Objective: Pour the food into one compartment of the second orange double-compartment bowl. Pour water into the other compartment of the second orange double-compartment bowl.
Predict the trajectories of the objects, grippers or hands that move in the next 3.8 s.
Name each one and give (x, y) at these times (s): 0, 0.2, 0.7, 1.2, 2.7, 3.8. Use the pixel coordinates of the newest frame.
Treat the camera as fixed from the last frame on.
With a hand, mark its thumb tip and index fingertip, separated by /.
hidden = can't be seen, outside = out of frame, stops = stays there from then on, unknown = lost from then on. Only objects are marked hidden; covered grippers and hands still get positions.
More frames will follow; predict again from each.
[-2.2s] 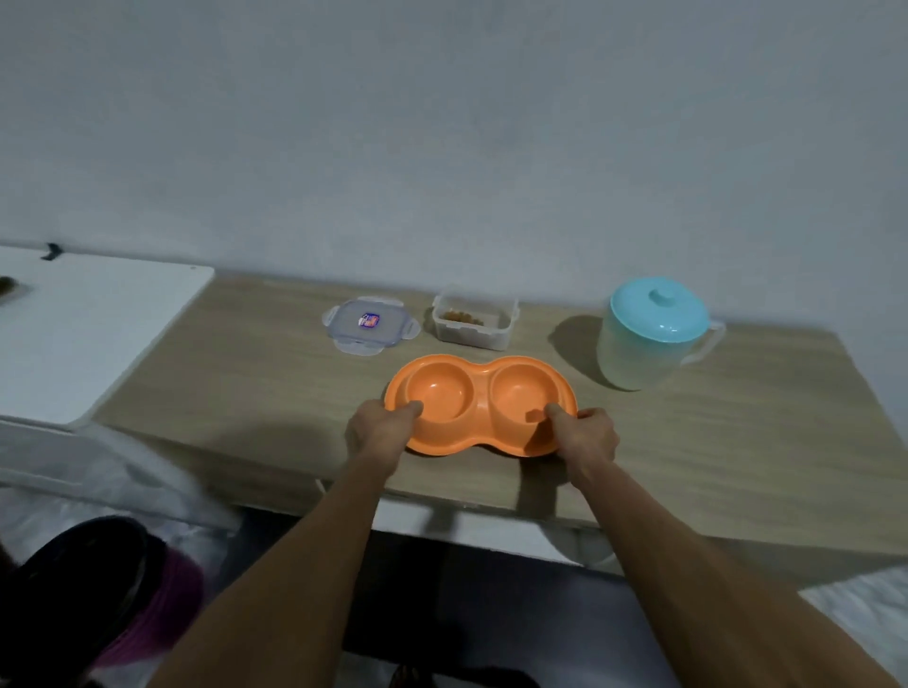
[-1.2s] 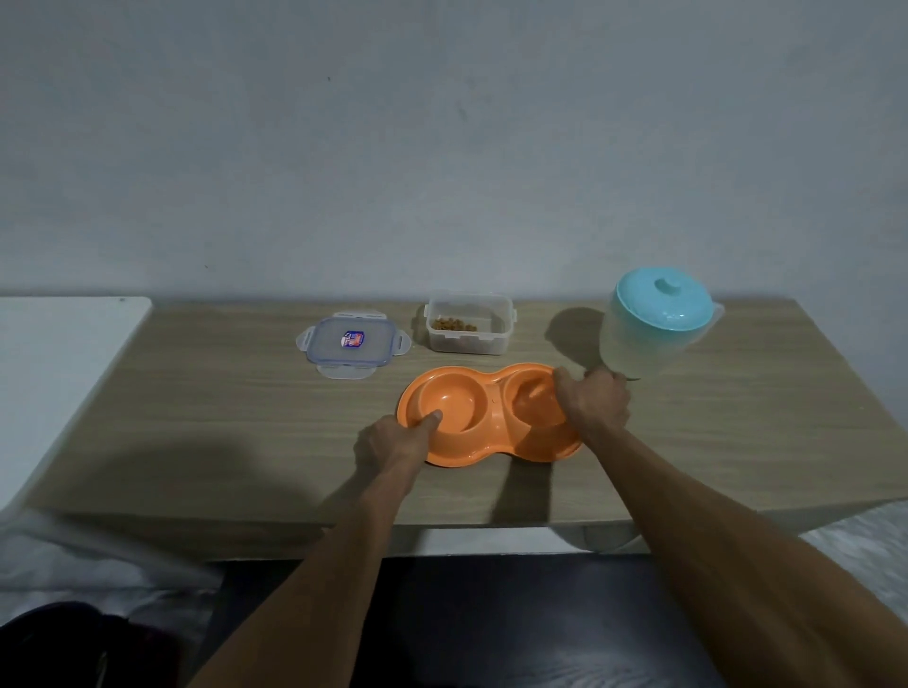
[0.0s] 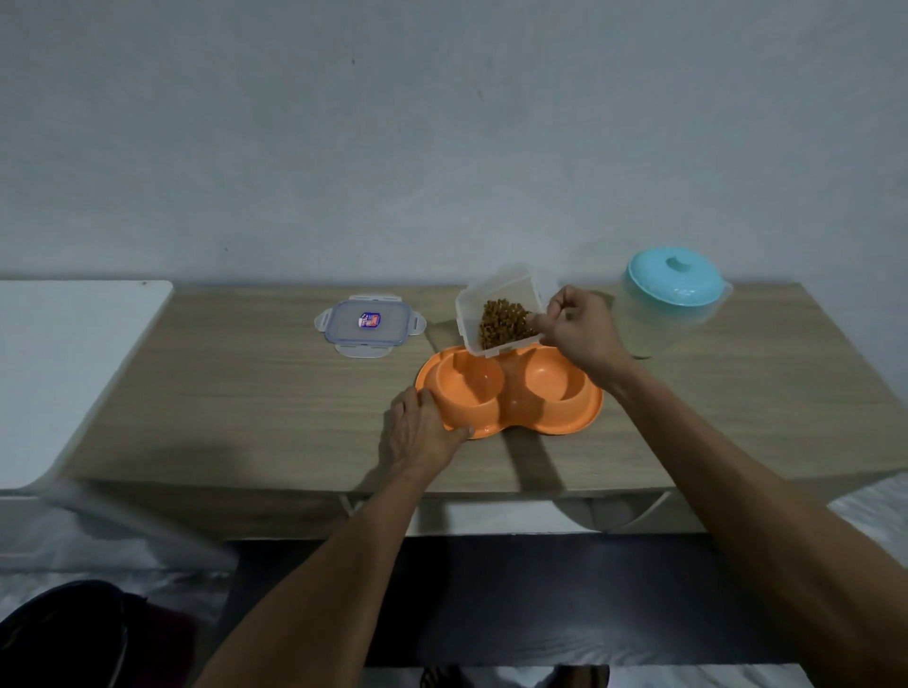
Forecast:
clear plastic food container: (502, 312) (498, 329) (475, 354) (472, 367) (476, 309) (476, 309)
left hand: (474, 428)/(429, 392) (474, 427)/(428, 385) (466, 428)/(426, 380) (471, 427)/(426, 376) (491, 413)/(434, 366) (570, 407)/(514, 369)
right hand: (530, 317)/(550, 320) (519, 347)/(538, 345) (501, 395)/(516, 385) (513, 403)/(508, 394) (552, 272)/(546, 288) (704, 287)/(707, 295)

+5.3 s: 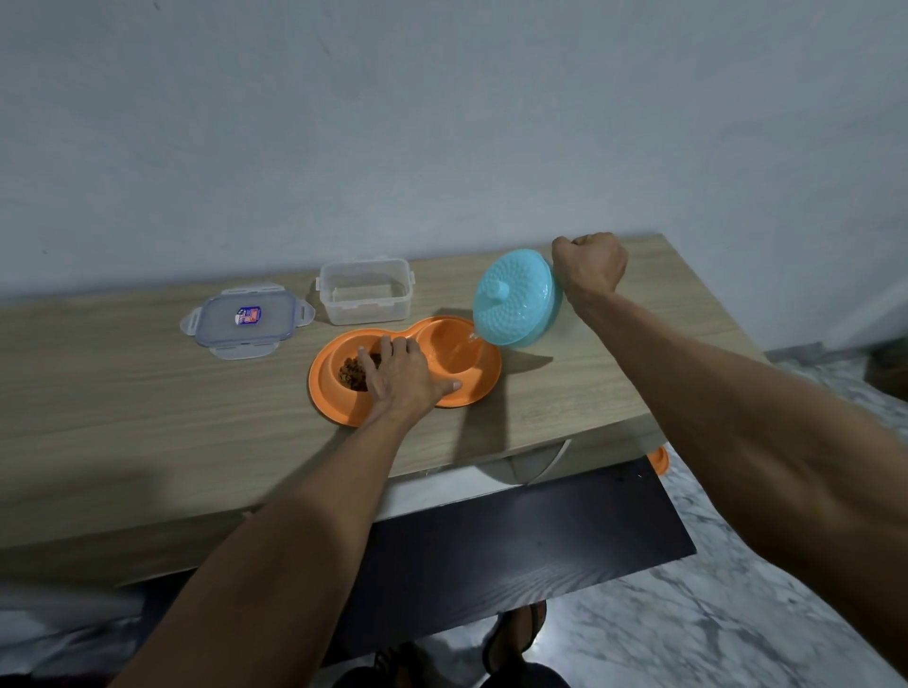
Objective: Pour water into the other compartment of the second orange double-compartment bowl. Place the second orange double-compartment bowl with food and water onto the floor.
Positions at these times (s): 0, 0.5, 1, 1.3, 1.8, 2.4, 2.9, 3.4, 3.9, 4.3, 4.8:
orange double-compartment pet bowl: (406, 369) (406, 369) (406, 369) (406, 369) (406, 369) (406, 369) (406, 369) (406, 369) (406, 369) (405, 371) (456, 397)
plastic pitcher with turquoise lid: (525, 296) (528, 299) (531, 298) (532, 297) (532, 295) (534, 281) (512, 265) stops
left hand: (460, 379)/(411, 343) (459, 380)/(410, 342) (460, 380)/(411, 343) (460, 380)/(411, 342) (460, 380)/(411, 343) (460, 380)/(412, 341) (454, 387)/(411, 334) (452, 387)/(410, 335) (368, 347)/(314, 349) (349, 372)/(328, 399) (397, 391)/(377, 410)
right hand: (568, 249)/(574, 268) (569, 251)/(576, 267) (570, 251)/(575, 265) (571, 249)/(576, 264) (572, 247)/(578, 260) (584, 250)/(588, 257) (552, 243)/(554, 247) (549, 242)/(549, 250) (534, 313)/(533, 328) (468, 355)/(490, 363) (526, 385)/(546, 397)

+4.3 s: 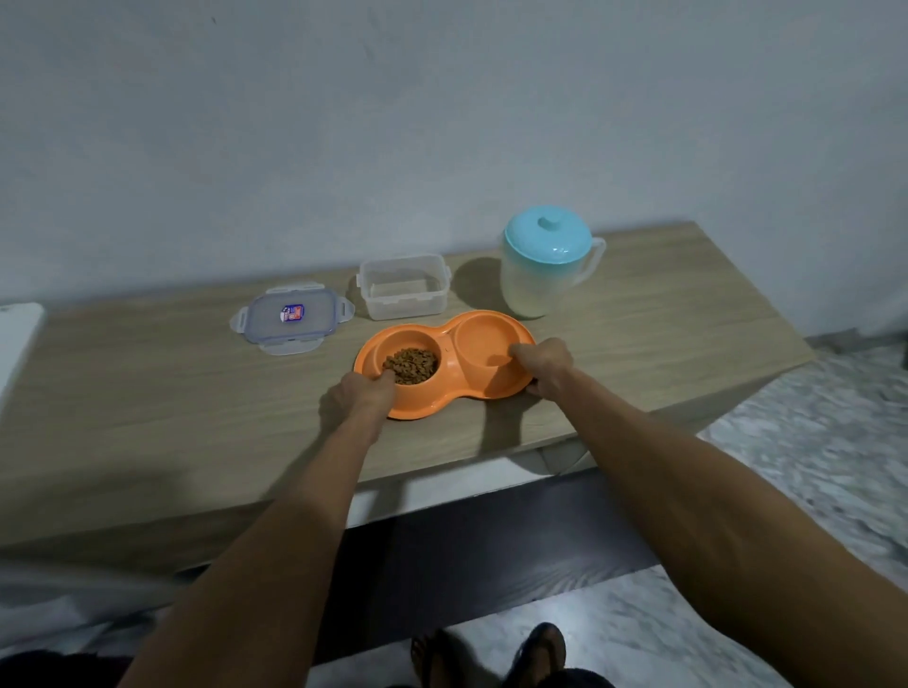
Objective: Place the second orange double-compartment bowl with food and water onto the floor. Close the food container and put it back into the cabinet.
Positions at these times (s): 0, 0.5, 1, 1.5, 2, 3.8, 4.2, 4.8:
orange double-compartment pet bowl: (445, 363) (498, 388) (743, 442) outside outside (760, 437) (776, 431) (776, 431)
left hand: (393, 365)/(372, 392) (441, 383)/(421, 402) (674, 426)/(627, 432) outside/(874, 441) outside unknown
right hand: (507, 347)/(527, 355) (566, 374)/(585, 387) (832, 441)/(839, 449) outside outside (772, 442)/(771, 445) (785, 434)/(786, 435) (873, 387)/(862, 391)

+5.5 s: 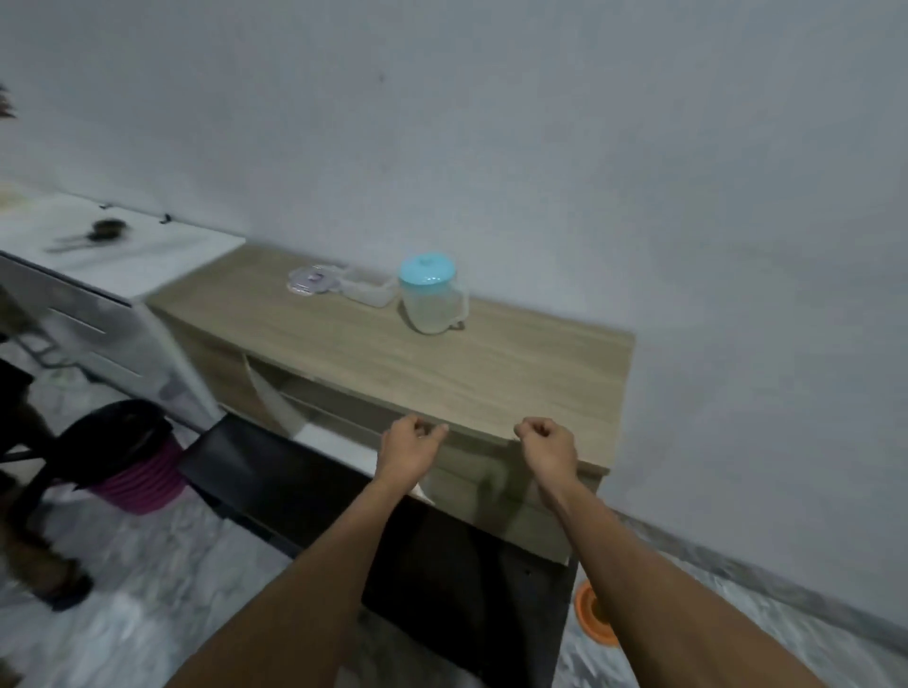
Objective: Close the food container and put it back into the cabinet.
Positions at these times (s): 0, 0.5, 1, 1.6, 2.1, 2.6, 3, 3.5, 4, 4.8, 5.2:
clear container lid with blue rim and label: (314, 279) (314, 279) (314, 279) (314, 279) (321, 285) (315, 248) (350, 259) (361, 278) stops
left hand: (448, 426)/(430, 427) (325, 342)/(319, 346) (276, 296)/(272, 304) (298, 272)/(296, 269) (315, 289)/(312, 273) (299, 235)/(301, 238) (337, 246)/(334, 246) (350, 263)/(352, 265) (346, 268)/(337, 269) (341, 276)/(343, 272) (341, 276)/(344, 272)
right hand: (519, 428)/(517, 428) (393, 340)/(389, 341) (359, 297)/(357, 302) (385, 286)/(394, 300) (392, 290)/(395, 308) (383, 287)/(384, 303) (389, 273)/(377, 281) (387, 284)/(383, 288) (363, 268)/(390, 262) (343, 303)/(364, 263) (342, 303)/(363, 264)

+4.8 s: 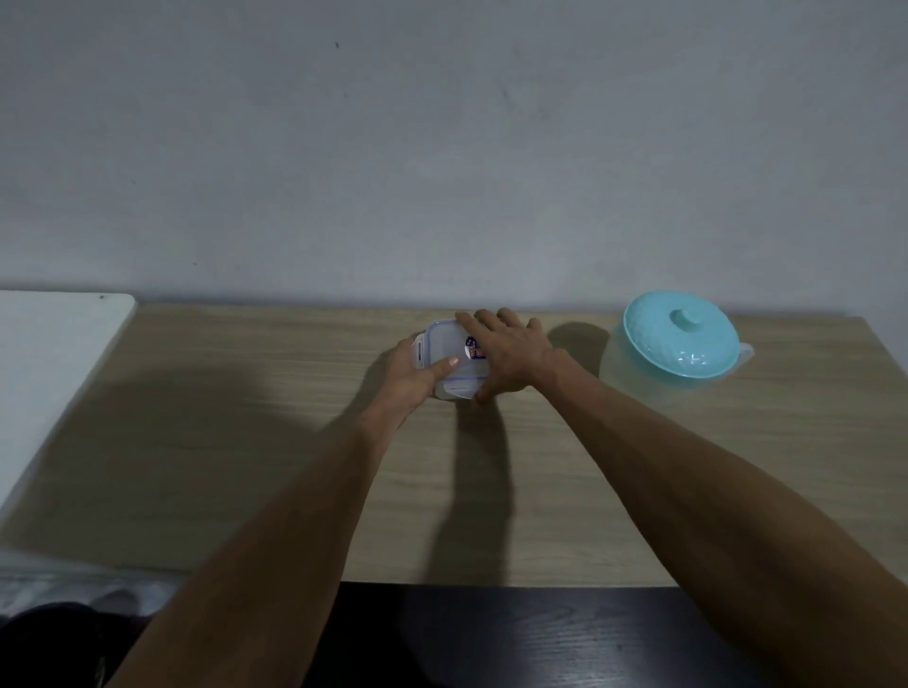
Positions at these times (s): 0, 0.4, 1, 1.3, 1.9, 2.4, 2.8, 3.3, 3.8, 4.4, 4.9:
clear plastic food container: (468, 369) (468, 369) (470, 365) (473, 365) (478, 362) (476, 362) (478, 362) (478, 398) (506, 601) outside (425, 559)
clear container lid with blue rim and label: (472, 350) (474, 351) (473, 349) (476, 349) (479, 348) (478, 348) (480, 349) (481, 382) (509, 579) outside (425, 545)
left hand: (457, 359)/(437, 341) (456, 359)/(440, 342) (465, 370)/(447, 338) (463, 372)/(446, 342) (465, 372)/(446, 340) (462, 371)/(442, 342) (457, 367)/(447, 356) (453, 399)/(449, 391) (465, 612)/(459, 592) outside (407, 581)/(383, 547)
right hand: (476, 405)/(463, 312) (474, 406)/(462, 314) (479, 396)/(464, 314) (481, 404)/(471, 306) (493, 352)/(515, 343) (459, 329)/(483, 331) (482, 324)/(508, 337) (512, 371)/(538, 370) (560, 549)/(580, 535) (477, 669)/(493, 656) (459, 537)/(467, 517)

